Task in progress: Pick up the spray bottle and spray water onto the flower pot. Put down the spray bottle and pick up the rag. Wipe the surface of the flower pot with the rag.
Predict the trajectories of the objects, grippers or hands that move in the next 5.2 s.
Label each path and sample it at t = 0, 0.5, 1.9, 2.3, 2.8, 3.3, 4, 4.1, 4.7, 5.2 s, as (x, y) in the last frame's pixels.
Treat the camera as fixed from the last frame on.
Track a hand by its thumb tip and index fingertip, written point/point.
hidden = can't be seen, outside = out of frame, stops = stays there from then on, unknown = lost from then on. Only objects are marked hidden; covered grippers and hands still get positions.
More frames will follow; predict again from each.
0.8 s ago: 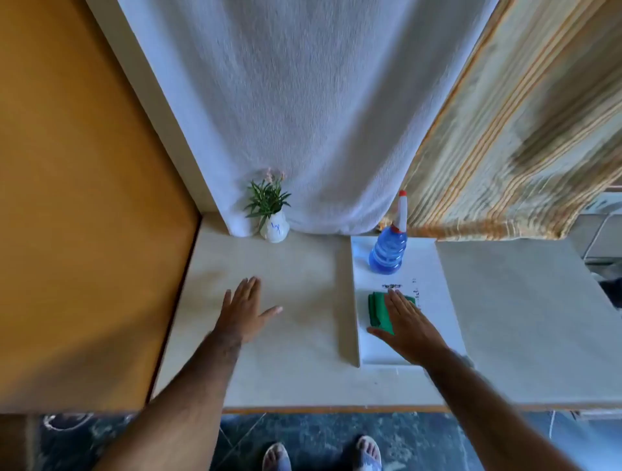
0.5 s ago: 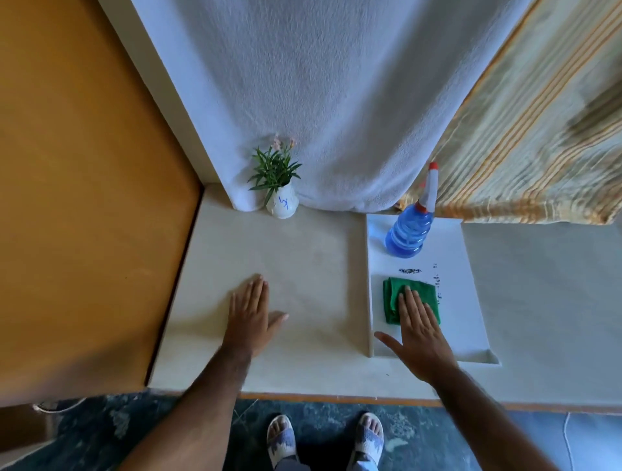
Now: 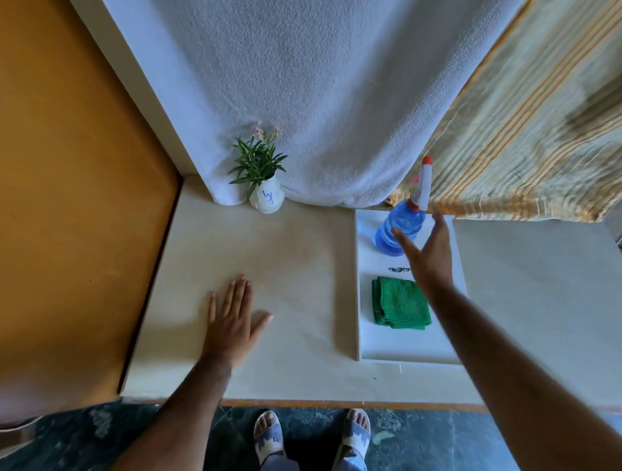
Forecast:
blue spray bottle: (403, 219) (403, 225) (299, 265) (301, 269) (357, 215) (399, 216) (405, 215) stops
folded green rag: (401, 303) (401, 303) (401, 303) (401, 303) (401, 303) (401, 303) (401, 303) (401, 303) (398, 295) (271, 224)
right hand: (393, 232)/(432, 213) (395, 203)/(406, 188) (269, 221)/(276, 229) (278, 228)/(280, 232) (355, 181)/(355, 169) (401, 185)/(410, 177) (397, 236)/(429, 214) (393, 276)/(422, 248) (414, 322)/(400, 290) (286, 232)/(268, 220)

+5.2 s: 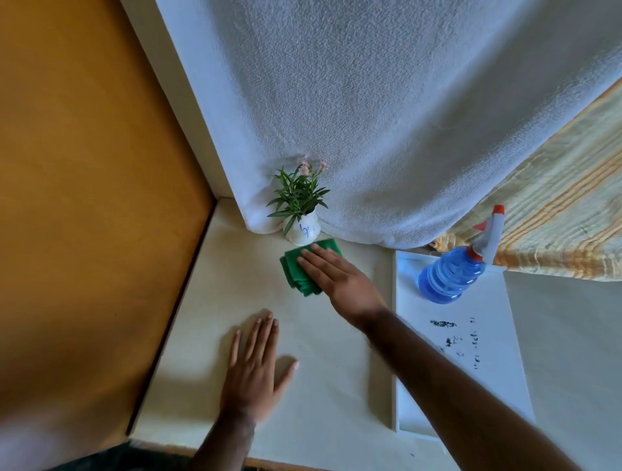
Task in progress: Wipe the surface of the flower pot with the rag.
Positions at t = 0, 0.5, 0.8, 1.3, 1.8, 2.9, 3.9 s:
folded green rag: (310, 266) (296, 243) (296, 252) (297, 252) (293, 250) (294, 242) (318, 270)
right hand: (324, 274)/(305, 259) (313, 250)/(294, 242) (313, 258)/(292, 251) (319, 259)/(293, 251) (316, 255)/(289, 248) (315, 245)/(292, 236) (338, 278)/(316, 266)

